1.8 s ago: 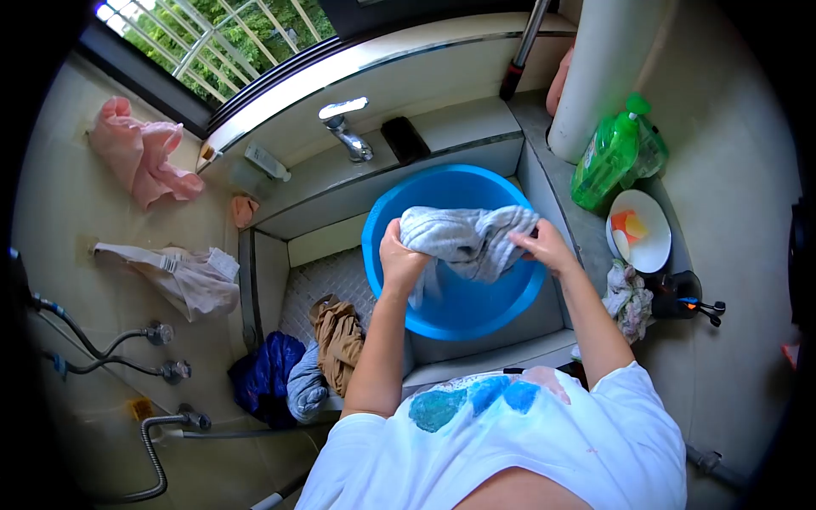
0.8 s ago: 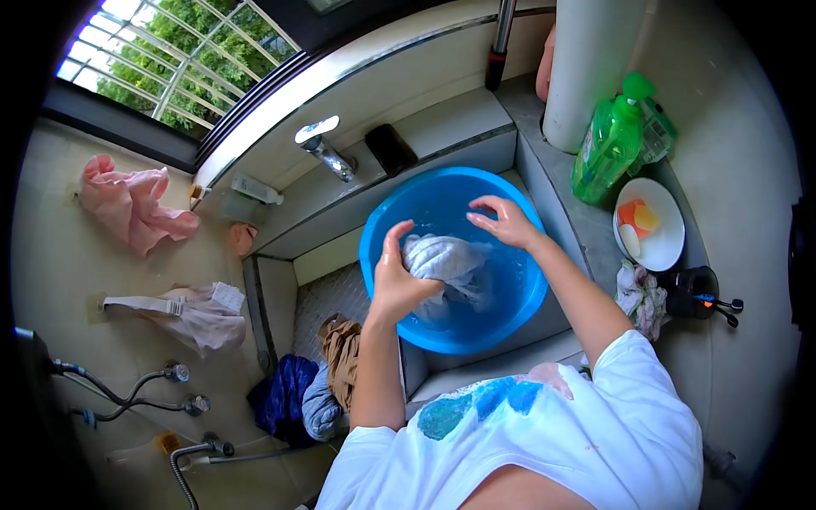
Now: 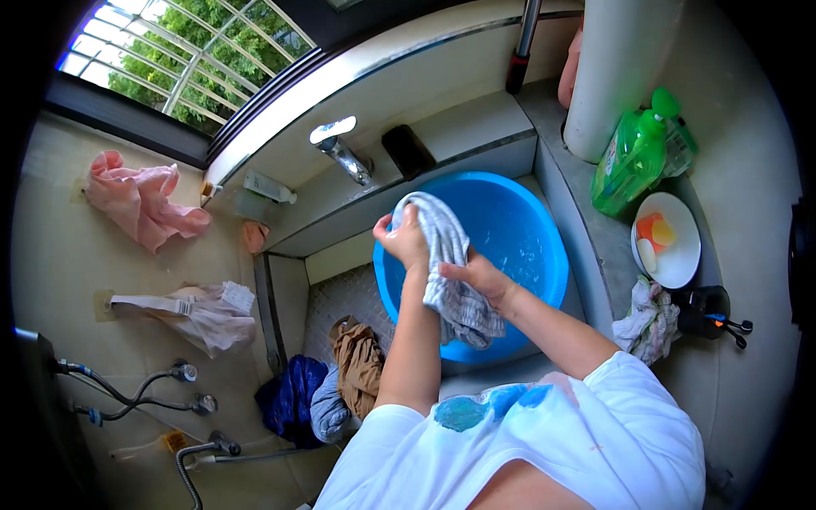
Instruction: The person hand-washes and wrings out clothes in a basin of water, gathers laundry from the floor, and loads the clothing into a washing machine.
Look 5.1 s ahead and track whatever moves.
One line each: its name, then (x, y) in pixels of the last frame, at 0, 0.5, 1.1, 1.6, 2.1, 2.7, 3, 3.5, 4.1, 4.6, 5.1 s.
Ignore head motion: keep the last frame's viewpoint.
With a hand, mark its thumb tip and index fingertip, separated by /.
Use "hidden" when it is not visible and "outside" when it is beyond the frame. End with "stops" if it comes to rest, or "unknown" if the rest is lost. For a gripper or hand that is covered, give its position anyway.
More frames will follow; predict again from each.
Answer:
light grey pants: (449, 270) (475, 269) (460, 285) (457, 294) (456, 275) (458, 288) (456, 290) (460, 313) (458, 299) (426, 318) (396, 337)
left hand: (406, 206)/(384, 216) (374, 224)/(365, 200) (453, 231)/(450, 200) (475, 226)/(456, 204) (463, 222)/(441, 209) (387, 235)/(419, 173) (408, 294)/(434, 235) (466, 258)/(453, 245) (461, 253)/(431, 236) (422, 372)/(383, 256) (424, 345)/(364, 308)
right hand: (444, 262)/(439, 235) (491, 248)/(463, 254) (454, 300)/(434, 270) (432, 286)/(441, 256) (439, 307)/(457, 232) (465, 276)/(437, 271) (473, 280)/(427, 269) (442, 322)/(427, 289) (433, 315)/(455, 273) (430, 351)/(445, 293) (490, 335)/(499, 286)

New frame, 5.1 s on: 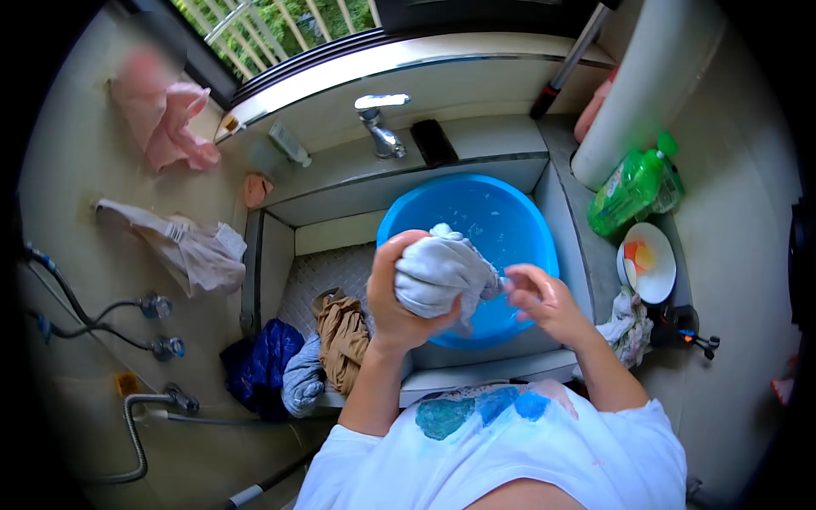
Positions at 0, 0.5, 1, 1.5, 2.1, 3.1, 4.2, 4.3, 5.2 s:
light grey pants: (444, 274) (443, 280) (465, 276) (463, 290) (452, 296) (564, 347) (573, 361) (558, 360) (465, 290)
left hand: (464, 290)/(423, 238) (501, 344)/(513, 287) (408, 268)/(444, 241) (469, 255)/(456, 220) (444, 261)/(417, 241) (454, 349)/(443, 338) (476, 330)/(510, 288) (457, 326)/(504, 290) (463, 239)/(446, 224)
right hand: (511, 300)/(511, 267) (494, 251)/(437, 262) (506, 270)/(466, 266) (447, 332)/(441, 306) (441, 332)/(453, 294) (607, 330)/(554, 325) (594, 367)/(551, 395) (592, 356)/(541, 390) (442, 317)/(448, 289)

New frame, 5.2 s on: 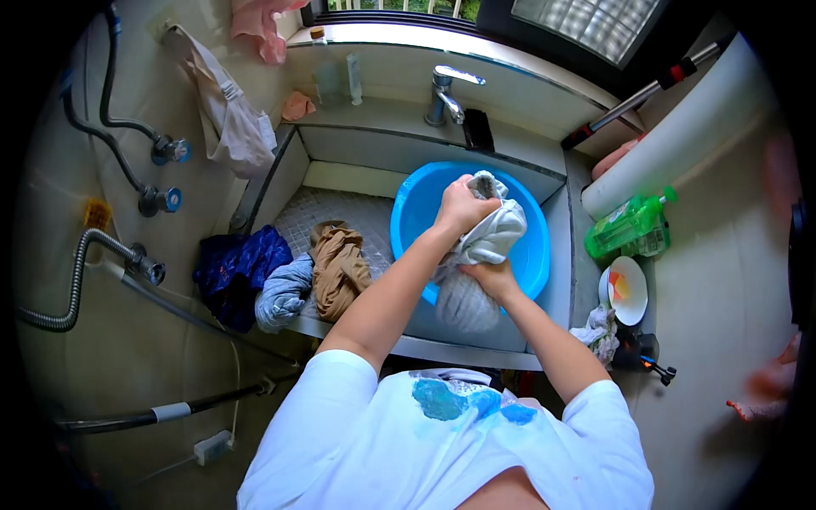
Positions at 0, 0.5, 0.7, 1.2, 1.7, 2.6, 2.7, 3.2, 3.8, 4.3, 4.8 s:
light grey pants: (482, 249) (471, 260) (504, 264) (529, 263) (520, 261) (479, 275) (479, 282) (512, 284) (521, 284) (491, 270) (521, 251)
left hand: (495, 203)/(482, 189) (473, 215)/(434, 188) (450, 198)/(443, 177) (425, 245)/(493, 176) (517, 195)/(510, 196) (475, 216)/(463, 217) (462, 218)/(449, 218) (443, 265)/(454, 253) (463, 220)/(485, 202) (472, 222)/(468, 194) (425, 163)/(482, 161)
right hand: (456, 265)/(465, 245) (464, 281)/(460, 252) (519, 251)/(493, 247) (544, 257)/(510, 255) (533, 278)/(501, 238) (481, 287)/(475, 254) (488, 290)/(477, 258) (542, 272)/(505, 262) (544, 269)/(509, 285) (513, 286)/(492, 224) (543, 223)/(514, 224)

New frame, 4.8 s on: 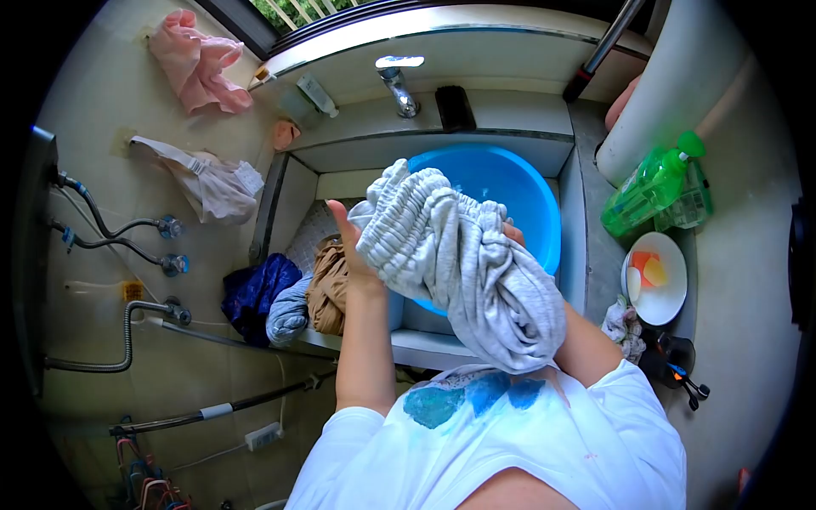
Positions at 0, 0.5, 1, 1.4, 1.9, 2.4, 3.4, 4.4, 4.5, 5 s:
light grey pants: (459, 265) (461, 266) (462, 277) (457, 273) (452, 263) (435, 287) (447, 293) (435, 269) (430, 273) (437, 271)
left hand: (327, 200)/(403, 168) (341, 235)/(414, 182) (413, 203)/(437, 184) (452, 205)/(451, 197) (438, 201)/(426, 190) (333, 252)/(397, 196) (424, 238)/(425, 211) (350, 215)/(426, 190) (367, 217)/(418, 200) (397, 215)/(417, 204)
right hand: (484, 228)/(452, 233) (498, 237)/(464, 238) (473, 263)/(449, 244) (438, 288)/(438, 248) (431, 278)/(439, 243) (459, 264)/(422, 265) (434, 304)/(423, 281) (455, 248)/(423, 255) (452, 252)/(422, 257) (432, 294)/(423, 261)

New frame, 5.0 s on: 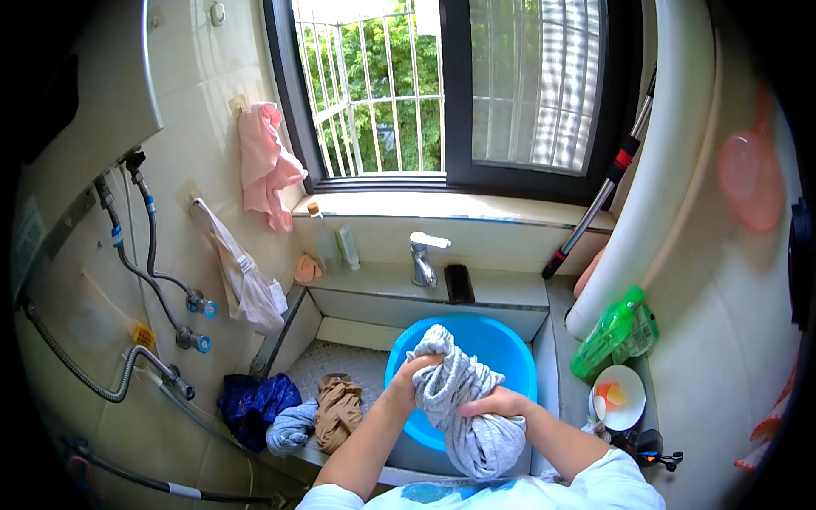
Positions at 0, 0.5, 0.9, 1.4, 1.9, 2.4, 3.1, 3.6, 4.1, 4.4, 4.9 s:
light grey pants: (462, 399) (457, 364) (454, 381) (458, 378) (458, 384) (473, 392) (478, 394) (458, 420) (458, 416) (446, 406) (434, 371)
left hand: (437, 357)/(450, 351) (461, 325)/(458, 309) (451, 341)/(447, 334) (448, 333)/(453, 326) (423, 327)/(448, 314) (450, 366)/(450, 348) (429, 398)/(429, 392) (468, 474)/(443, 439) (368, 452)/(355, 411) (340, 405)/(330, 370) (345, 442)/(334, 414)
right hand: (460, 413)/(447, 394) (437, 388)/(441, 338) (440, 393)/(444, 366) (446, 397)/(450, 368) (484, 366)/(444, 369) (477, 406)/(460, 383) (475, 411)/(470, 390) (468, 462)/(459, 413) (459, 448)/(454, 401) (437, 438)/(444, 388) (420, 408)/(433, 357)

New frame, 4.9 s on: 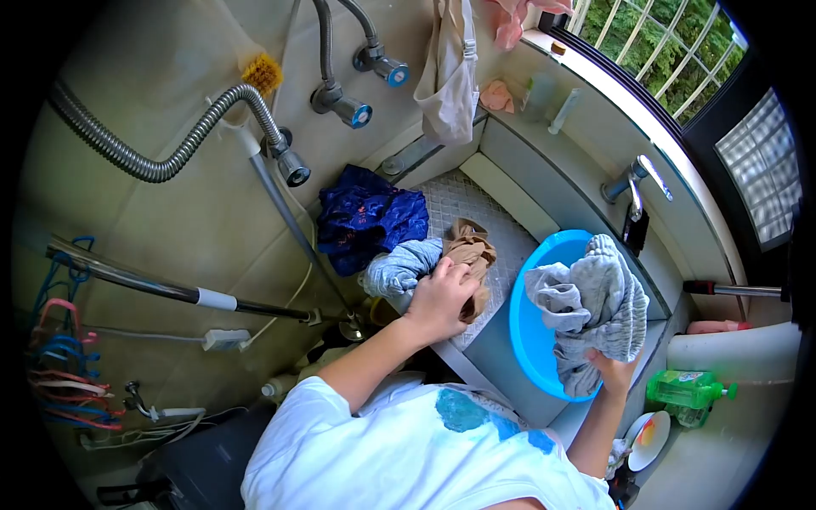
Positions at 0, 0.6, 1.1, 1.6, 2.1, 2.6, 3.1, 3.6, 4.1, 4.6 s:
light grey pants: (592, 306) (526, 259) (434, 277) (433, 272) (438, 264) (445, 255) (434, 245) stops
brown garment: (469, 264) (451, 330) stops
left hand: (462, 320)/(473, 283) (439, 349)/(465, 327) (455, 331)/(445, 247) (448, 303)/(429, 268) (456, 311)/(443, 269) (469, 336)/(462, 279) (406, 420)/(399, 413) (392, 462)/(384, 453) (353, 488)/(348, 486) (347, 494)/(345, 493)
right hand: (588, 353)/(620, 304) (545, 273)/(572, 218) (473, 295)/(459, 244) (435, 287)/(456, 243) (520, 338)/(528, 319) (573, 383)/(576, 376) (515, 433)/(522, 414) (514, 430)/(520, 413) (515, 421)/(529, 407) (515, 418)/(532, 403)

